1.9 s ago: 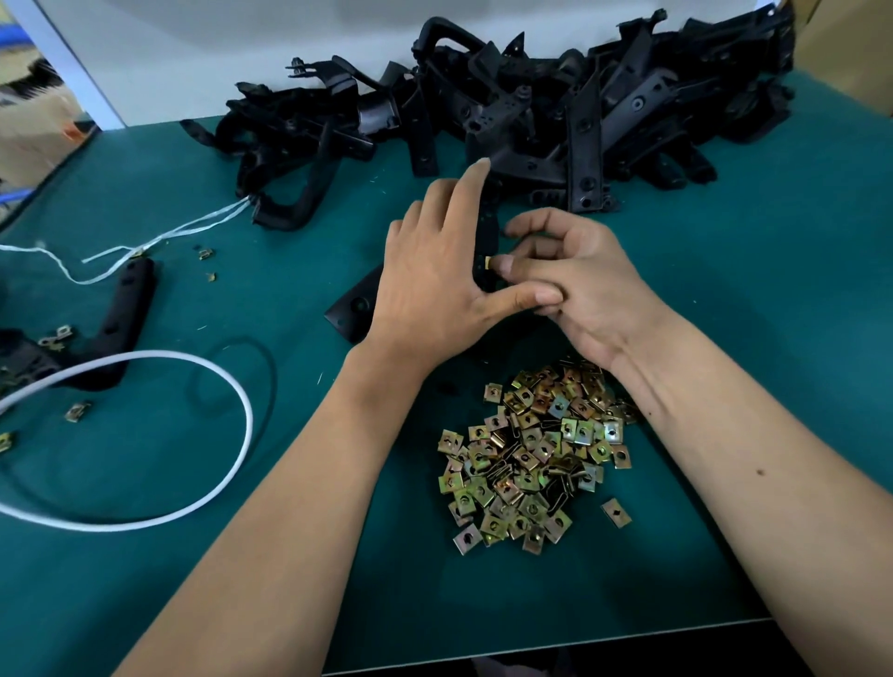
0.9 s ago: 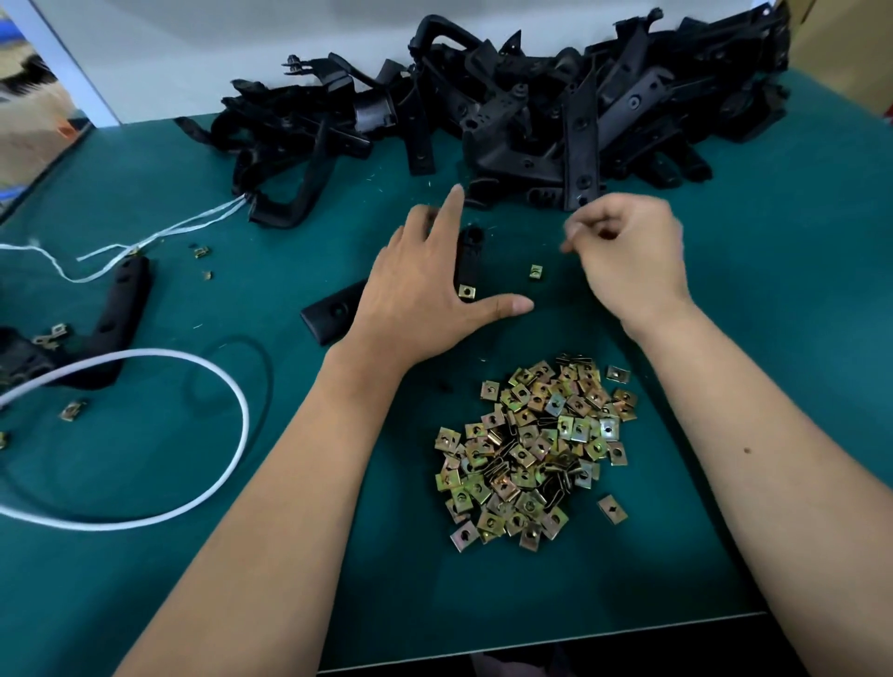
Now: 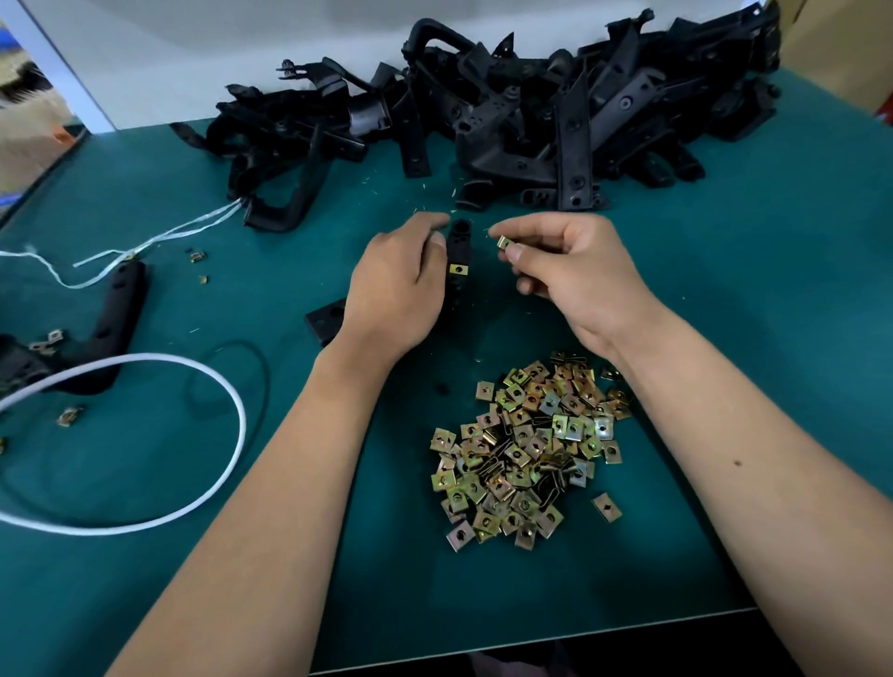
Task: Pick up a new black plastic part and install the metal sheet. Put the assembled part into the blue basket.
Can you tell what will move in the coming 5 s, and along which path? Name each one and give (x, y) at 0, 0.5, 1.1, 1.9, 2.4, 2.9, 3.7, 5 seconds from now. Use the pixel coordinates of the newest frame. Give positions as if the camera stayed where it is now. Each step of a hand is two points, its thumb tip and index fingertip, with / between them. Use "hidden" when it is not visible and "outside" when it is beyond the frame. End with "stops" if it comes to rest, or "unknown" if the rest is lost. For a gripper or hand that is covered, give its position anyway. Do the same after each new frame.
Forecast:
black plastic part: (405, 272) (412, 278) (416, 276) (416, 285) (402, 282) (149, 279) (75, 292) (413, 307)
brass metal clip: (504, 243) (502, 244) (503, 241) (484, 253) (473, 250) hidden hidden (505, 239)
left hand: (432, 234)/(445, 220) (461, 242)/(462, 223) (469, 243)/(471, 212) (453, 231)/(463, 235) (449, 223)/(453, 234) (133, 200)/(140, 266) (42, 283)/(15, 319) (468, 236)/(431, 284)
right hand: (510, 254)/(493, 236) (506, 255)/(495, 238) (510, 235)/(502, 248) (492, 248)/(489, 261) (478, 253)/(475, 264) (224, 318)/(242, 321) (195, 337)/(188, 340) (508, 254)/(492, 239)

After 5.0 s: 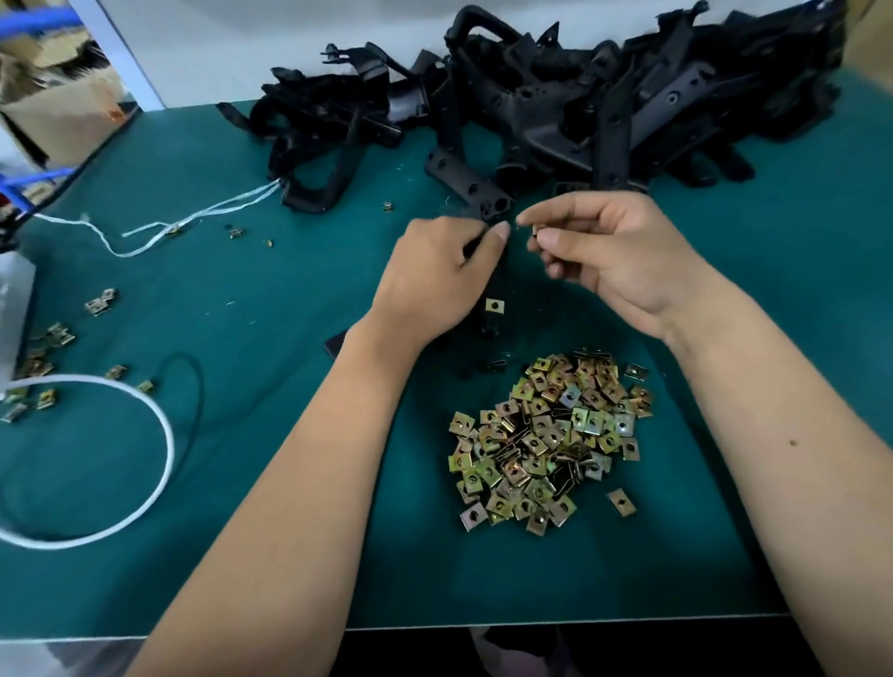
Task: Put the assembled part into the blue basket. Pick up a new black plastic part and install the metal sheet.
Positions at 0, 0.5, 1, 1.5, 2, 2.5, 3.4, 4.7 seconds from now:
brass metal clip: (536, 230) (525, 239) (503, 246) (502, 251) (509, 249) (499, 264) hidden hidden
left hand: (499, 226)/(459, 271) (487, 205)/(461, 257) (470, 196)/(452, 245) (468, 196)/(454, 246) (474, 196)/(455, 247) (492, 209)/(468, 250) outside outside
right hand: (538, 245)/(523, 230) (520, 252)/(524, 239) (509, 255)/(510, 240) (507, 257)/(508, 245) (512, 255)/(521, 231) (504, 272)/(511, 243) outside outside

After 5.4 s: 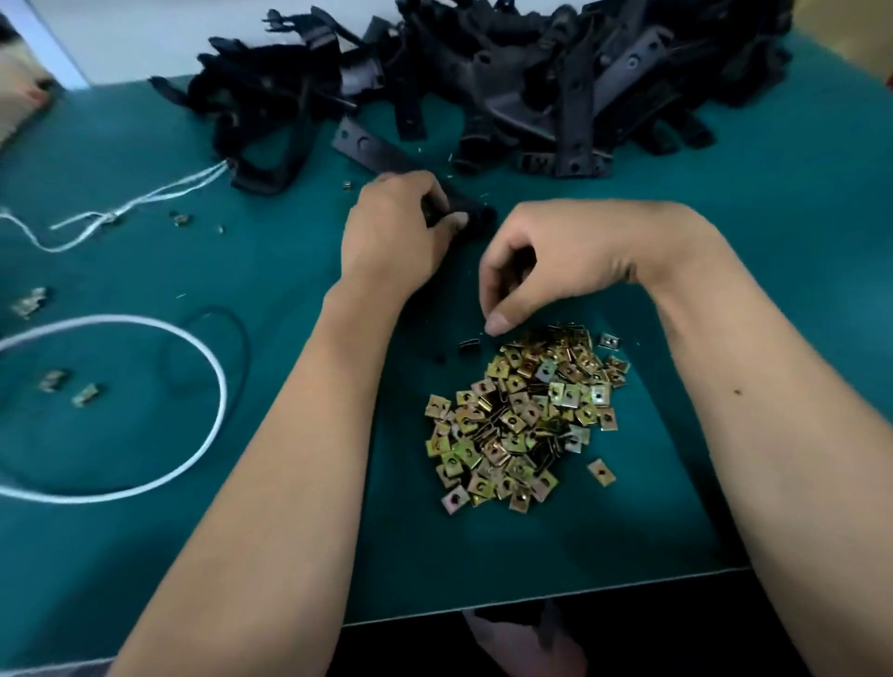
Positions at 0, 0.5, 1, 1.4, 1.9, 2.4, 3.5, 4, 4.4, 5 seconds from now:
black plastic part: (412, 179) (385, 216) (378, 242) (393, 253) (394, 258) (404, 263) (381, 263) (375, 254) (378, 251) (390, 257)
brass metal clip: (470, 343) (500, 224) (503, 204) (491, 200) (480, 210) (476, 204) (451, 213) (443, 196) (445, 194) (453, 190)
brass metal clip: hidden hidden hidden hidden hidden hidden (482, 240) (478, 233) (462, 242) (456, 239)
left hand: (461, 215)/(441, 207) (455, 148)/(423, 180) (436, 177)/(425, 187) (426, 141)/(422, 209) (412, 137)/(424, 204) (420, 137)/(433, 191) (405, 161)/(405, 220) (385, 144)/(393, 207) (383, 138)/(392, 202) (387, 129)/(399, 189)
right hand: (478, 332)/(483, 316) (506, 233)/(500, 229) (508, 218)/(499, 201) (498, 203)/(488, 214) (485, 212)/(478, 222) (474, 209)/(482, 232) (475, 232)/(479, 240) (474, 212)/(483, 243) (460, 228)/(465, 250) (453, 219)/(469, 251)

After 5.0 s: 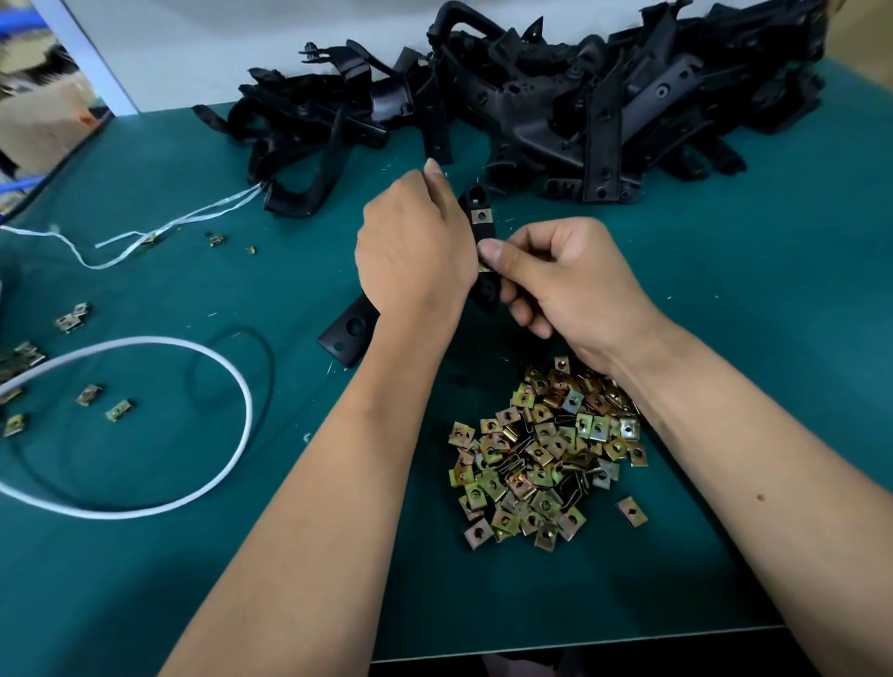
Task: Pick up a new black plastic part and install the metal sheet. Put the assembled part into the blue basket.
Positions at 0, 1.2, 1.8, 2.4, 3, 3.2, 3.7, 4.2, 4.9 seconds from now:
black plastic part: (416, 279) (889, 202) outside hidden hidden hidden hidden hidden hidden
black plastic part: hidden hidden hidden hidden (593, 174) (592, 178) (558, 203) (515, 201) (441, 208)
brass metal clip: (481, 216) outside hidden hidden hidden hidden hidden hidden hidden
left hand: (419, 158)/(429, 215) outside outside outside (569, 166)/(568, 174) (575, 154)/(572, 169) (555, 165)/(544, 202) (498, 184)/(478, 172) (415, 226)/(397, 181)
right hand: (482, 246)/(497, 278) outside outside outside (590, 192)/(603, 144) (602, 193)/(594, 163) (548, 266)/(552, 249) (560, 390)/(559, 354) (515, 302)/(495, 285)

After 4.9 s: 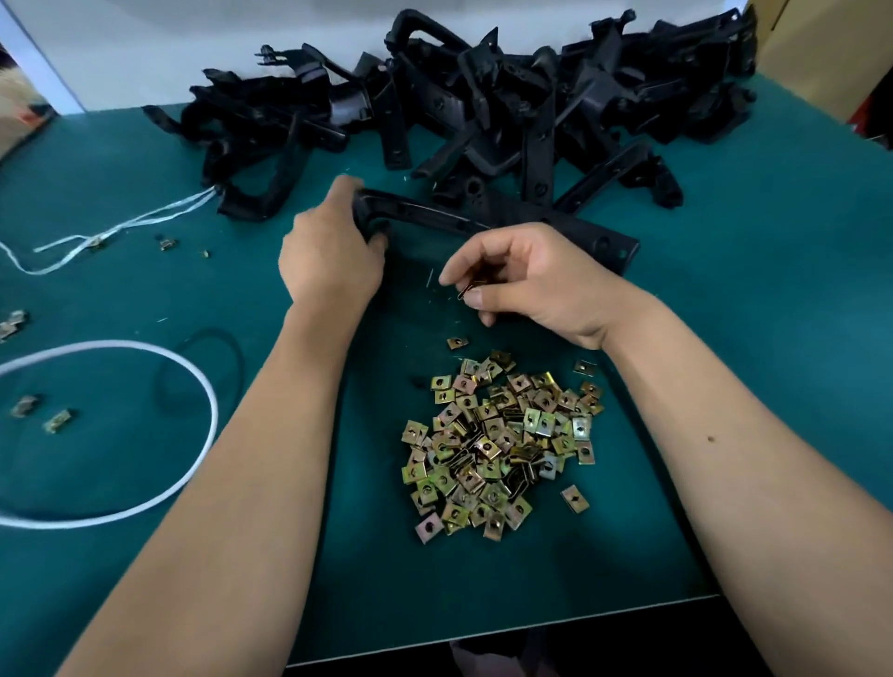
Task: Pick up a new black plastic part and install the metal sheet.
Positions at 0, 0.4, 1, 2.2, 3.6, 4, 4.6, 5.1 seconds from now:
black plastic part: (398, 212) (307, 193) (354, 213) (372, 218) (400, 190) (368, 209) (364, 207) (378, 206)
brass metal clip: (467, 290) (458, 277) (451, 250) (442, 234) (452, 246) (431, 242) (424, 228) (431, 238)
brass metal clip: hidden hidden hidden hidden (480, 316) (474, 318) (467, 250) (482, 216)
left hand: (371, 230)/(353, 185) (348, 180)/(338, 189) (385, 175)/(401, 207) (399, 176)/(446, 204) (442, 182)/(436, 194) (406, 178)/(413, 195) (401, 170)/(427, 200) (417, 176)/(435, 205)
right hand: (468, 303)/(447, 287) (464, 288)/(455, 268) (461, 249)/(454, 244) (454, 240)/(446, 259) (457, 254)/(469, 283) (468, 327)/(468, 315) (467, 241)/(469, 257) (491, 224)/(489, 217)

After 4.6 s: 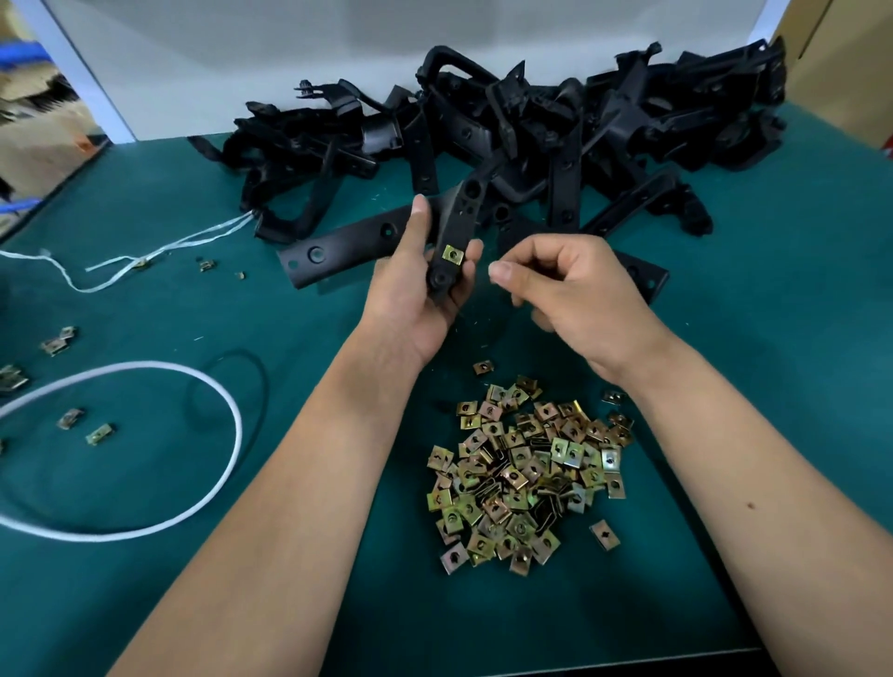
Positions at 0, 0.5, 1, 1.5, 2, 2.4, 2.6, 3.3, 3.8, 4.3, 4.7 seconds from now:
black plastic part: (395, 233) (408, 233) (432, 236) (429, 238) (432, 237) (443, 237) (444, 237) (578, 208) outside outside outside
brass metal clip: (452, 254) (458, 263) (484, 273) (479, 273) (481, 277) (482, 286) (488, 286) hidden hidden hidden hidden
brass metal clip: (495, 276) (511, 244) (520, 238) (516, 236) (518, 243) (518, 252) (517, 247) hidden hidden hidden hidden
left hand: (432, 198)/(456, 227) (447, 204)/(463, 232) (471, 210)/(492, 238) (468, 212)/(490, 237) (475, 214)/(488, 239) (493, 227)/(497, 247) (494, 225)/(501, 247) (618, 199)/(592, 206) outside outside outside
right hand: (495, 268)/(497, 284) (519, 251)/(518, 244) (522, 246)/(521, 237) (522, 247)/(524, 238) (523, 253)/(549, 227) (523, 261)/(552, 224) (521, 255)/(550, 227) (619, 240)/(621, 243) outside outside outside

